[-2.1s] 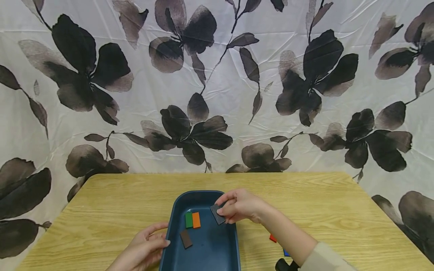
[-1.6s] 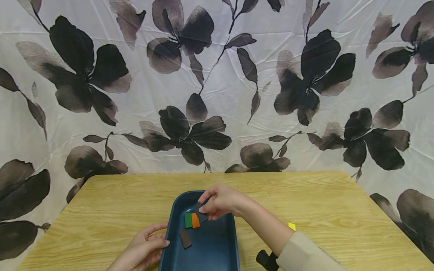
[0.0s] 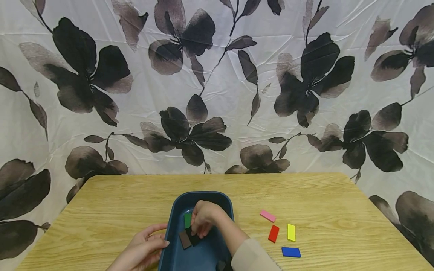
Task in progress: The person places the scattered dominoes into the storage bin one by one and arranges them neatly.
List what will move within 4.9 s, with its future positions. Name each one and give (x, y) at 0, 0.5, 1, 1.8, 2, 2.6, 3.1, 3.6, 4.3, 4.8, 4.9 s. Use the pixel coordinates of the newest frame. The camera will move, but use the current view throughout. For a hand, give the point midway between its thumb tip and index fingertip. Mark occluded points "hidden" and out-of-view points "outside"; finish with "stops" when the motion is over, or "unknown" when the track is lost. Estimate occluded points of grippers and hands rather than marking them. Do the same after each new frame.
right hand: (187, 229) (189, 228) (187, 211) (214, 196) (227, 196) (255, 201) (277, 215) (281, 225) (286, 230) stops

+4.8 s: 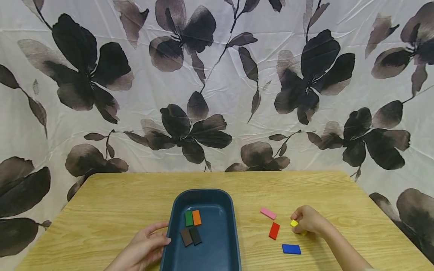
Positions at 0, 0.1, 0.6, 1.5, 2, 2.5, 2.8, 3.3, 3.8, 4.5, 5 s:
yellow domino: (295, 224) (295, 224) (290, 216) (276, 203) (265, 203) (241, 198) (221, 192) (203, 194) (192, 200) (197, 216) (202, 216)
right hand: (286, 224) (285, 225) (276, 212) (263, 197) (253, 196) (231, 191) (212, 186) (196, 187) (186, 193) (189, 209) (194, 209)

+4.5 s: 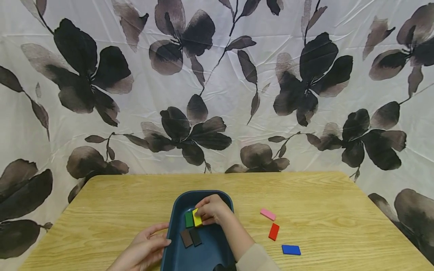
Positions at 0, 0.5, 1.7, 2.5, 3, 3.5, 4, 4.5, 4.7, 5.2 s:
right hand: (189, 211) (194, 210) (194, 198) (218, 187) (245, 192) (267, 209) (279, 231) (282, 243) (281, 246) (281, 247)

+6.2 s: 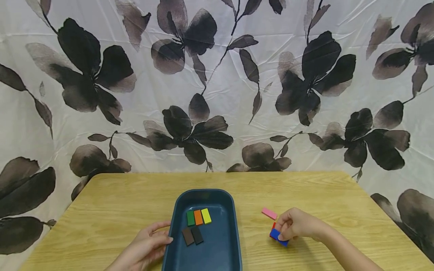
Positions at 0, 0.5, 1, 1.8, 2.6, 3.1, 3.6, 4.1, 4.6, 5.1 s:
blue domino: (279, 237) (264, 223) (244, 210) (214, 217) (201, 225) (196, 204) (195, 200) (202, 221) (205, 230) (206, 232)
right hand: (270, 235) (255, 220) (237, 206) (208, 213) (194, 219) (190, 200) (190, 197) (196, 216) (199, 225) (199, 226)

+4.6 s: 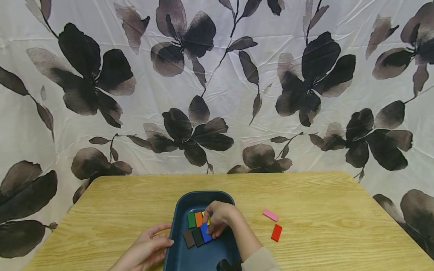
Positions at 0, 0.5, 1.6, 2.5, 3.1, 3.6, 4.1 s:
pink domino: (271, 215) (271, 215) (271, 215) (271, 215) (267, 213) (267, 213) (267, 206)
right hand: (200, 227) (200, 229) (212, 191) (260, 203) (262, 215) (262, 216) (260, 209)

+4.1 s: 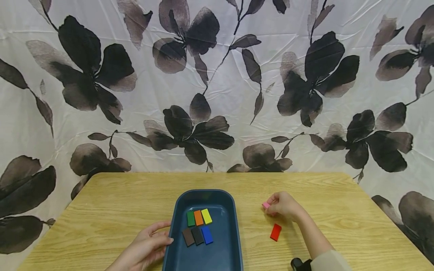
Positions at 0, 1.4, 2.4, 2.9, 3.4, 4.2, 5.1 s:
pink domino: (267, 206) (251, 198) (220, 214) (211, 225) (202, 242) (196, 257) (194, 258)
right hand: (260, 209) (241, 194) (210, 211) (202, 221) (192, 238) (188, 256) (187, 258)

